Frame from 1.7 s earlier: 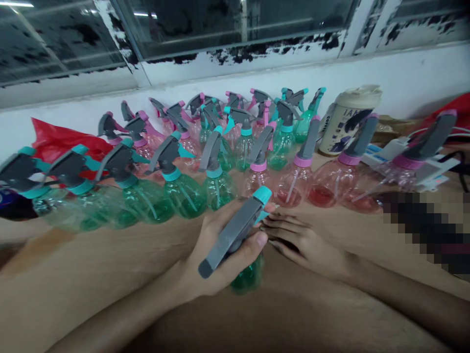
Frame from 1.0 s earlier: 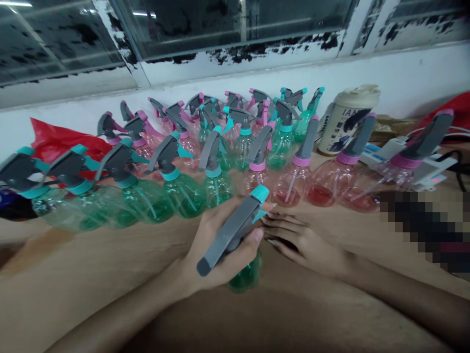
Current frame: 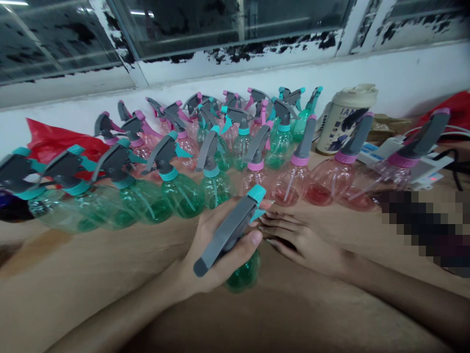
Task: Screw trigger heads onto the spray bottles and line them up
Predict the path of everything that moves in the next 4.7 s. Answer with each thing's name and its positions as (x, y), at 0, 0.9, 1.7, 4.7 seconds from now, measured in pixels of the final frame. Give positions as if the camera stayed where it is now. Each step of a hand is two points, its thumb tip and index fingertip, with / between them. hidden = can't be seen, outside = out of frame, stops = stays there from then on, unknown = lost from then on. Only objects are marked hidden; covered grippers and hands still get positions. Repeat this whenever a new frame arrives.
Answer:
green spray bottle with grey and teal trigger: (237, 249) (236, 251) (232, 252) (7, 216)
left hand: (260, 232)/(270, 211) (259, 239)/(271, 208) (250, 276)/(244, 214) outside
right hand: (274, 244)/(258, 231) (274, 243)/(259, 231) (274, 243)/(259, 234) outside/(46, 309)

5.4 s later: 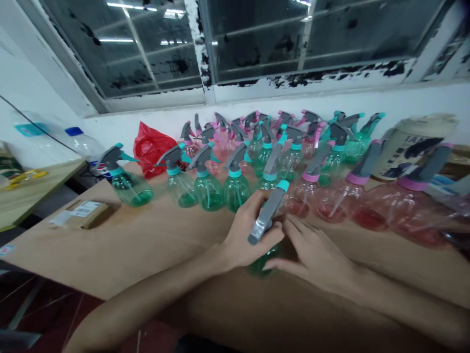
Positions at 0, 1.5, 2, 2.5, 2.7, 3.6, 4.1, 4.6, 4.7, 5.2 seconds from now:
green spray bottle with grey and teal trigger: (264, 235) (276, 219) stops
left hand: (278, 226)/(282, 202) (288, 214)/(282, 218) (284, 212)/(286, 212) (284, 214)/(291, 211) (285, 215)/(290, 211) (293, 221)/(299, 202) (295, 232)/(307, 193) (282, 222)/(292, 207) (283, 221)/(292, 207) (282, 220)/(288, 204)
right hand: (265, 261)/(269, 233) (299, 250)/(288, 231) stops

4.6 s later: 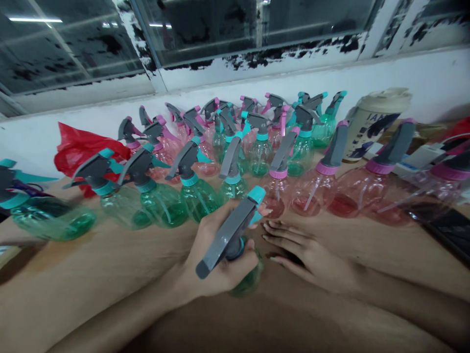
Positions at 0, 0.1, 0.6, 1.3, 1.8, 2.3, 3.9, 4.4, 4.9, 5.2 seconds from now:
green spray bottle with grey and teal trigger: (237, 248) (237, 249) (237, 247) (237, 247) (235, 244) (236, 245) (239, 250) (237, 251) (126, 276) (57, 292)
left hand: (247, 246)/(256, 226) (247, 247)/(255, 228) (247, 244)/(253, 221) (248, 246)/(256, 223) (247, 241)/(255, 226) (247, 242)/(254, 222) (267, 264)/(267, 202) (248, 275)/(244, 227) unknown

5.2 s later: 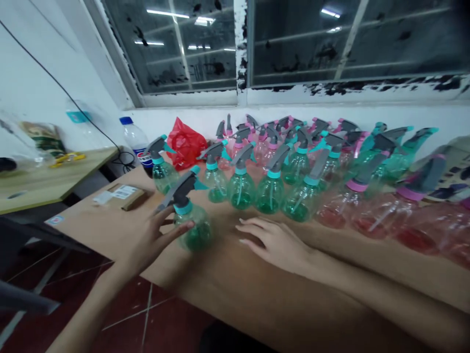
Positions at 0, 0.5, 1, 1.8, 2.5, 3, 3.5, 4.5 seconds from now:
green spray bottle with grey and teal trigger: (189, 214) (181, 184) (187, 176) (189, 174) (189, 169) stops
green spray bottle with grey and teal trigger: (214, 175) (214, 175) (213, 175) (212, 179) (251, 230) (324, 247) (343, 244) (355, 234)
left hand: (192, 223)/(189, 211) (178, 186)/(174, 182) (184, 176)/(181, 170) (180, 180)/(175, 167) (267, 240)/(264, 196) (367, 239)/(354, 221) (368, 236)/(378, 218) (381, 228)/(385, 217)
right hand: (247, 239)/(238, 228) (211, 189)/(219, 166) (204, 180)/(218, 162) (201, 181)/(212, 169) (253, 241)/(252, 219) (326, 271)/(323, 247) (373, 272)/(357, 245) (360, 265)/(350, 250)

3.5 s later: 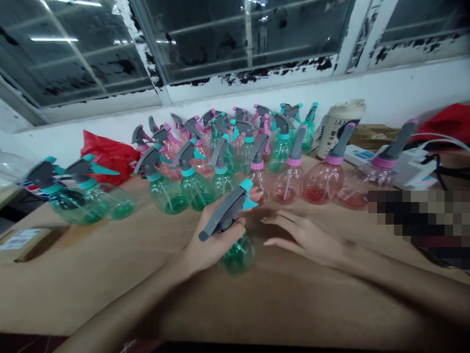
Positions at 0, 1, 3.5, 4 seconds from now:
green spray bottle with grey and teal trigger: (234, 232) (242, 220) stops
left hand: (245, 220)/(256, 200) (255, 210)/(260, 198) (252, 213)/(251, 214) (251, 211)/(258, 208)
right hand: (270, 245)/(263, 224) (273, 239)/(268, 228) (276, 236)/(266, 231) (277, 236)/(266, 231)

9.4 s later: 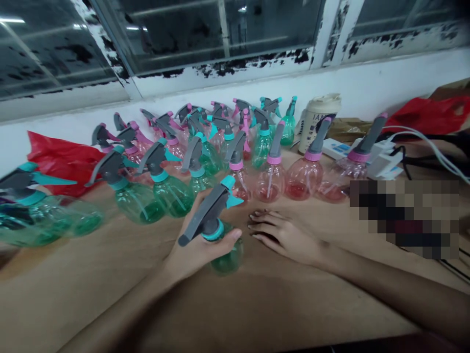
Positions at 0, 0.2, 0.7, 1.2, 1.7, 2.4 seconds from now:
green spray bottle with grey and teal trigger: (219, 233) (217, 234) (203, 245) (60, 276) (80, 224) (90, 213)
left hand: (238, 227)/(230, 198) (230, 236)/(229, 217) (209, 248)/(208, 228) (69, 272)/(72, 262) (88, 222)/(79, 220) (98, 208)/(85, 207)
right hand: (260, 237)/(250, 233) (260, 237)/(250, 232) (249, 246)/(240, 239) (158, 252)/(152, 245) (120, 212)/(124, 190) (119, 202)/(139, 177)

